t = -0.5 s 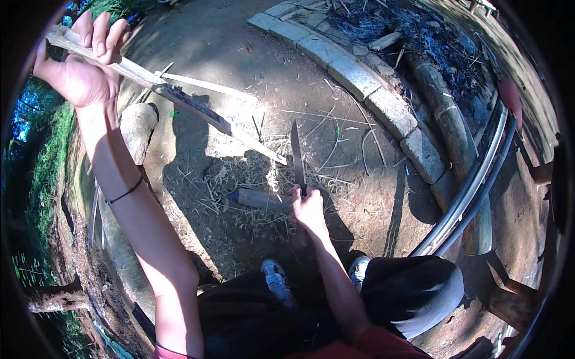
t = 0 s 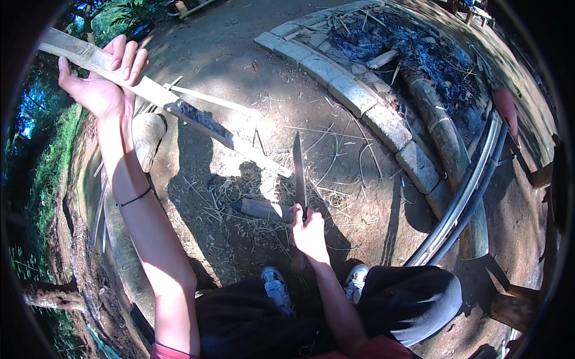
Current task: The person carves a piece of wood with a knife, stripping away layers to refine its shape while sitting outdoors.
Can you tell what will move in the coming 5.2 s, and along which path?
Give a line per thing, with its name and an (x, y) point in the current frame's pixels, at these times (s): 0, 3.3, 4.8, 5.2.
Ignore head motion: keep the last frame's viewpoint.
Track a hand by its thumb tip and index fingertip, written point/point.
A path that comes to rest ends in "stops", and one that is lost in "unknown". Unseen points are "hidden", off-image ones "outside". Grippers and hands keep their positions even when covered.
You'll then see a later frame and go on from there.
long flat bamboo slat: (171, 101) (218, 98) (160, 126) (153, 147)
long machete knife: (300, 180) (298, 181) (322, 185) (339, 189)
left hand: (60, 57)/(108, 63) (114, 25)/(159, 49) (98, 84)/(117, 77) (92, 118)/(111, 109)
right hand: (295, 208)/(297, 219) (289, 206)/(293, 207) (312, 200)/(311, 207) (328, 209)/(335, 209)

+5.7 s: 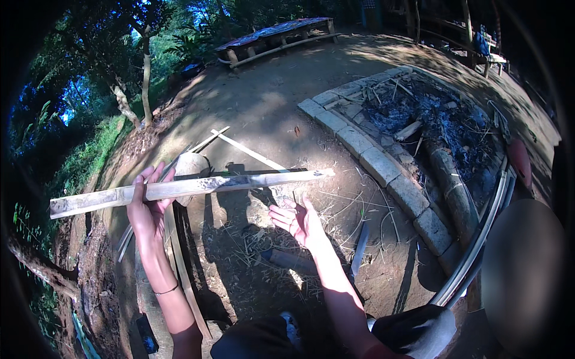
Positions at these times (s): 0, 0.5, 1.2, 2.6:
long flat bamboo slat: (205, 186) (330, 148) (335, 128) (287, 149)
left hand: (136, 177)/(152, 168) (258, 223)/(282, 214) (319, 141)/(314, 133) (219, 134)/(225, 107)
right hand: (304, 195)/(284, 200) (354, 126)/(357, 126) (345, 102)/(348, 95) (295, 154)/(300, 149)

